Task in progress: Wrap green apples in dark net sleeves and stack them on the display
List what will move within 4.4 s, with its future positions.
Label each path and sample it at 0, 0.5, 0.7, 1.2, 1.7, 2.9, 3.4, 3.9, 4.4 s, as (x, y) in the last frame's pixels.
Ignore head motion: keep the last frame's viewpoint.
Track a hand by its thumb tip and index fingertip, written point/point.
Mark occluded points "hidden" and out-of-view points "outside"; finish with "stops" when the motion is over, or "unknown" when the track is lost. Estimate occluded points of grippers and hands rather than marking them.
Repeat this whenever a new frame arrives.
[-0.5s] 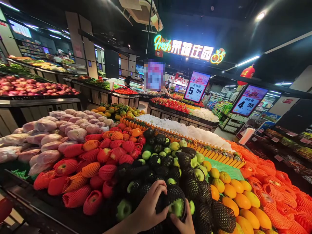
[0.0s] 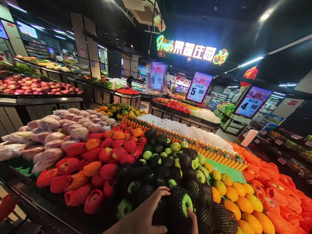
green apple in dark net sleeve: (180, 207) (173, 214) (167, 214) (145, 145) (149, 145) (150, 145) (148, 151) stops
left hand: outside/(171, 194) outside/(174, 193) (164, 233)/(169, 190) (149, 150)/(144, 140) (151, 150)/(150, 139) (151, 155)/(154, 154) (143, 159)/(147, 152) (143, 160)/(148, 152) (151, 157)/(151, 148)
right hand: (189, 207)/(174, 195) (182, 216)/(172, 204) (177, 220)/(175, 200) (162, 214)/(172, 190) (161, 218)/(172, 190) unknown

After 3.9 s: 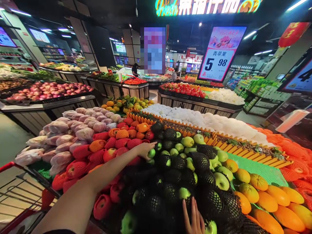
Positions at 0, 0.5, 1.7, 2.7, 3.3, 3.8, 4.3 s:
green apple: (151, 153) (154, 156) (162, 170) (169, 173) (167, 175) stops
dark net sleeve: hidden hidden hidden (143, 176) (146, 176) outside outside
left hand: (150, 160)/(155, 151) (156, 163)/(155, 150) (163, 179)/(163, 159) (170, 182)/(173, 174) (139, 178)/(142, 176) outside/(172, 216) outside
right hand: (176, 220)/(185, 203) (171, 230)/(184, 201) unknown

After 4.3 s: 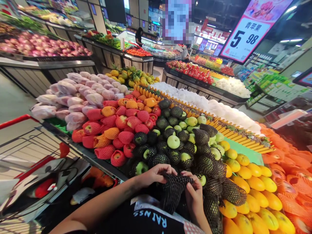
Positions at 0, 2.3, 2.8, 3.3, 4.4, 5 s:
green apple: (174, 142) hidden hidden (171, 178) (190, 195) (193, 209)
dark net sleeve: (174, 189) hidden hidden (171, 179) (191, 197) (197, 213)

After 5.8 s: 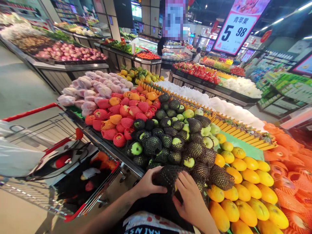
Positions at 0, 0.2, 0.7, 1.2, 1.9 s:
green apple: (169, 179) (166, 173) (160, 161) (166, 162) (159, 160)
dark net sleeve: (169, 179) (166, 173) (160, 161) (165, 161) (158, 159)
left hand: (167, 193)/(170, 174) (161, 186)/(167, 167) (153, 147)/(154, 150) (161, 161)/(168, 150) (150, 165)/(159, 146)
right hand: (180, 195)/(170, 178) (176, 188)/(166, 169) (164, 172)/(165, 160) (165, 174)/(169, 157) (171, 158)/(167, 155)

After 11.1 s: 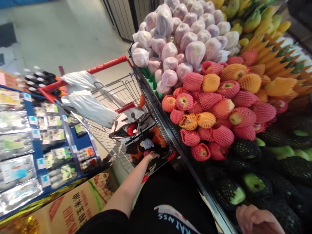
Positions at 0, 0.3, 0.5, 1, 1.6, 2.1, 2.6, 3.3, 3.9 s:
dark net sleeve: hidden hidden (164, 147) outside outside outside outside outside outside
dark net sleeve: hidden hidden (159, 142) outside outside outside stops

